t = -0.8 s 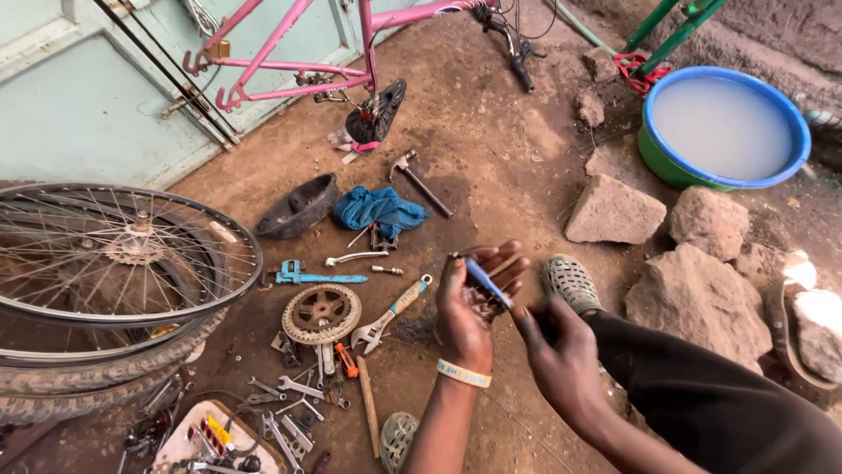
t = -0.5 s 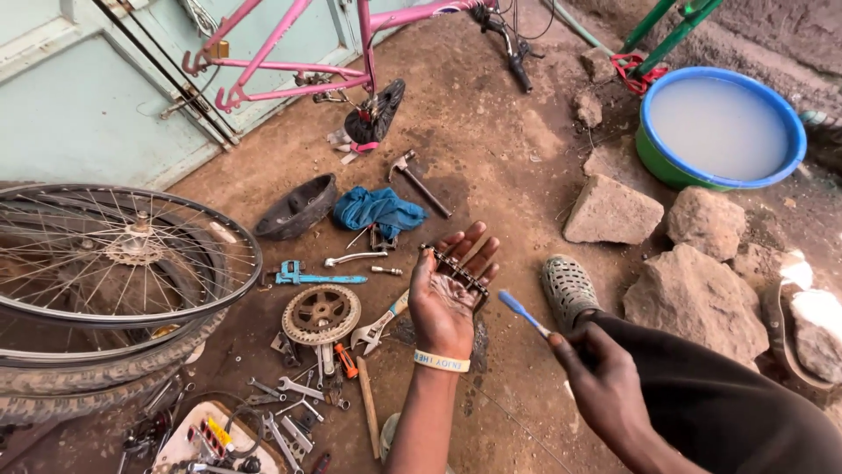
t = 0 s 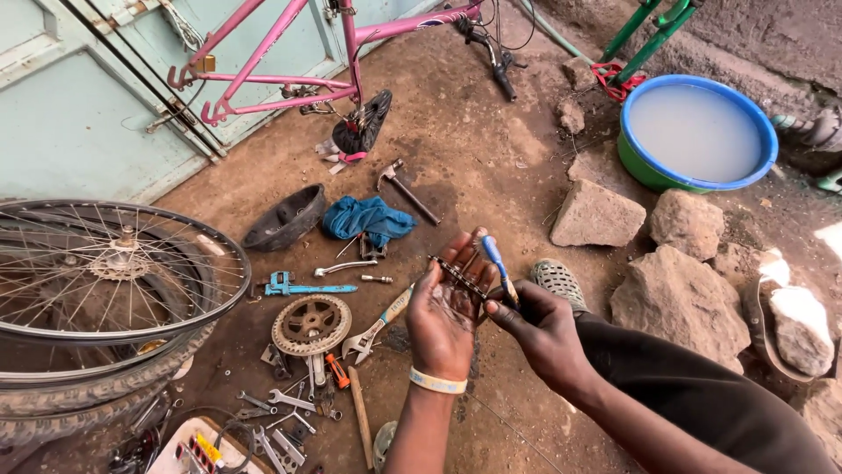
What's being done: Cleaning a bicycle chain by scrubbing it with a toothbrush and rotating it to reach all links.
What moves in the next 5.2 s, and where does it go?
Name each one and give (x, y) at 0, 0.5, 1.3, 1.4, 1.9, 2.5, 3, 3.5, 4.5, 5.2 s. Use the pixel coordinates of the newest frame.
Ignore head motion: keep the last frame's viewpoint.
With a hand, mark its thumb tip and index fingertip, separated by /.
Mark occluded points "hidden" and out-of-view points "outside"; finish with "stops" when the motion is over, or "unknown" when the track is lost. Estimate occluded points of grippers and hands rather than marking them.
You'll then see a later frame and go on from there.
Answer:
blue and white toothbrush: (507, 280) (478, 297) (486, 328) (475, 332) (488, 321) (508, 305) (474, 289) (482, 307) (490, 319) (496, 310)
short dark bicycle chain piece: (462, 278) (448, 285) (428, 273) (423, 276) (419, 270) (425, 268) (454, 283) (440, 273) (448, 278) (448, 278)
left hand: (436, 266)/(463, 240) (424, 269)/(459, 241) (409, 261)/(440, 234) (407, 263)/(435, 236) (407, 264)/(432, 238) (415, 257)/(437, 231) (429, 258)/(462, 242) (416, 253)/(453, 234) (428, 263)/(460, 239) (431, 263)/(467, 245)
right hand: (488, 309)/(486, 306) (491, 316)/(487, 334) (493, 336)/(496, 334) (480, 332)/(485, 330) (454, 347)/(460, 339) (531, 316)/(538, 330) (487, 306)/(495, 320) (501, 326)/(510, 342) (506, 329)/(510, 341) (511, 323)/(514, 339)

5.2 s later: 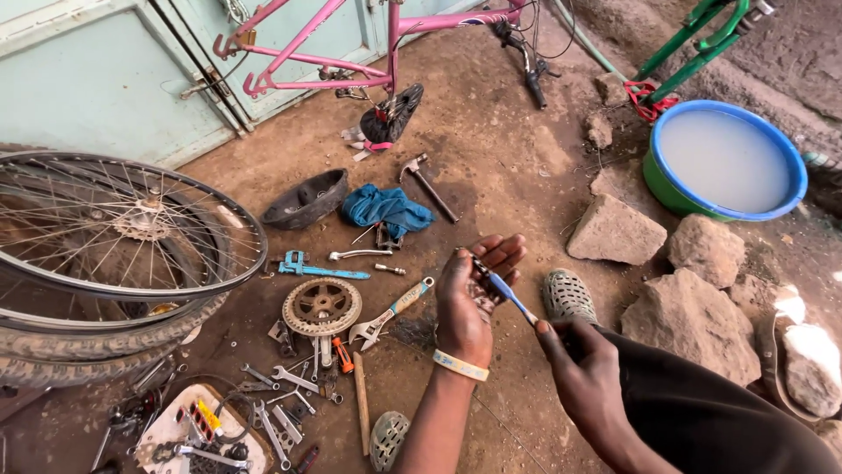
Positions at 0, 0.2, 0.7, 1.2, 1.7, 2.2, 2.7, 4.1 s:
blue and white toothbrush: (522, 308) (512, 290) (533, 316) (507, 282) (529, 283) (517, 307) (514, 278) (497, 299)
short dark bicycle chain piece: (482, 270) (492, 281) (474, 256) (476, 253) (474, 254) (472, 257) (482, 261) (471, 265)
left hand: (467, 253)/(504, 240) (471, 252)/(512, 241) (478, 272)/(495, 228) (486, 267)/(489, 226) (465, 246)/(483, 223) (467, 251)/(484, 230) (467, 250)/(477, 221) (455, 247)/(479, 223)
right hand: (536, 323)/(538, 339) (527, 313)/(529, 328) (541, 332)/(543, 347) (520, 301)/(518, 315) (540, 308)/(535, 324) (528, 323)/(529, 334) (528, 298)/(522, 302) (516, 321)/(516, 333)

